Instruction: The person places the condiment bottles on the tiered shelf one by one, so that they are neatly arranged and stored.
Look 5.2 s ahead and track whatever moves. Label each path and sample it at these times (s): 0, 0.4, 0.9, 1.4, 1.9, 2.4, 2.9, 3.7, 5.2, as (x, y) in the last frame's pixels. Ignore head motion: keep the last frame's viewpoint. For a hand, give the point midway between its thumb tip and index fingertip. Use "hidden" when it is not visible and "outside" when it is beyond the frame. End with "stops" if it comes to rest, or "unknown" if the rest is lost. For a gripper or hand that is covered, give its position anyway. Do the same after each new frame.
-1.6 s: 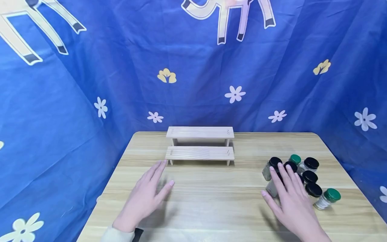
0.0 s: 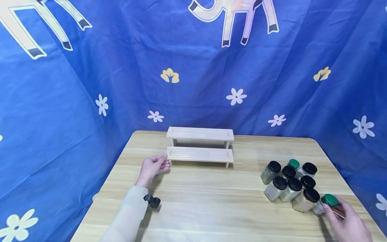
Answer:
small green-capped spice bottle: (325, 204) (324, 204) (337, 196) (330, 172) (283, 151) (231, 139) (198, 129) (176, 125) (176, 125)
right hand: (321, 203) (317, 206) (329, 197) (321, 171) (271, 151) (220, 140) (186, 128) (165, 124) (206, 136)

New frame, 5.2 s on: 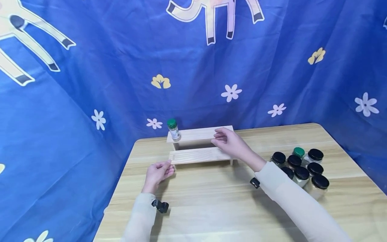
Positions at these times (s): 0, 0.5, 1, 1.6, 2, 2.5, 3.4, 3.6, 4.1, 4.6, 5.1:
black-lidded jar of tan powder: (318, 186) (318, 186) (318, 186) (318, 186) (312, 187) (313, 188) (323, 168) (310, 159) (257, 141) (210, 135) (189, 129)
right hand: (203, 136) (231, 147) (274, 158) (312, 176) (308, 188) (308, 191) (323, 169) (308, 158) (250, 141) (201, 135) (179, 129)

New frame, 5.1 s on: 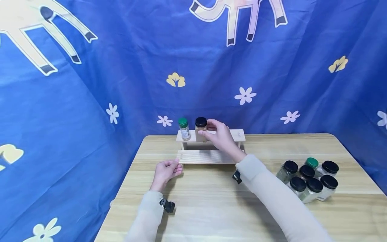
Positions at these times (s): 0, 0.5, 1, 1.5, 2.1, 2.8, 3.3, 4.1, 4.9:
black-lidded jar of gray powder: (326, 188) (326, 188) (326, 188) (326, 188) (326, 188) (326, 188) (330, 183) (330, 186) (344, 170)
right hand: (190, 129) (187, 127) (188, 125) (209, 125) (270, 138) (323, 175) (319, 184) (319, 186) (337, 169)

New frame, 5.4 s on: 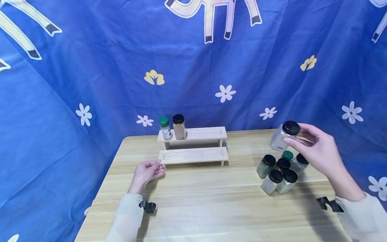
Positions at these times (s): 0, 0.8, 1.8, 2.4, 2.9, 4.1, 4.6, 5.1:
black-lidded jar of gray powder: (285, 136) (210, 121) (195, 126) stops
right hand: (280, 135) (201, 119) (184, 123) (189, 123) (211, 124) (290, 144) (293, 159) (291, 164)

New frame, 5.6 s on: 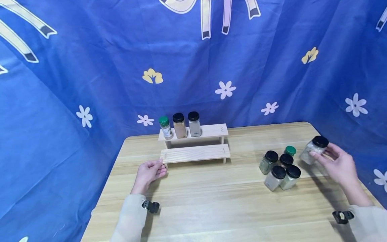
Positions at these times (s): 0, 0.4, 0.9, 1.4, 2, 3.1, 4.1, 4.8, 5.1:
large black-lidded jar of pale seasoning: (314, 150) (307, 128) (265, 117) (228, 115) (210, 121) stops
right hand: (307, 148) (300, 126) (257, 114) (219, 114) (200, 118) (215, 116) (279, 141) (279, 150) (279, 150)

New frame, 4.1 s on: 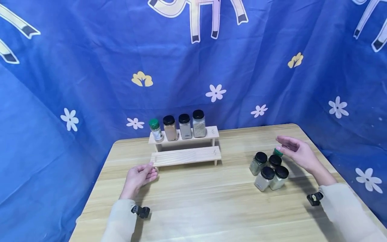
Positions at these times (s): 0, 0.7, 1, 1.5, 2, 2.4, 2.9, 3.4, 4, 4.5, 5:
small green-capped spice bottle: (278, 153) (278, 153) (278, 153) (276, 139) (246, 124) (222, 122) (213, 122) stops
right hand: (268, 143) (269, 151) (268, 151) (267, 134) (236, 117) (211, 115) (201, 115) (200, 116) (218, 117) (252, 133) (267, 157)

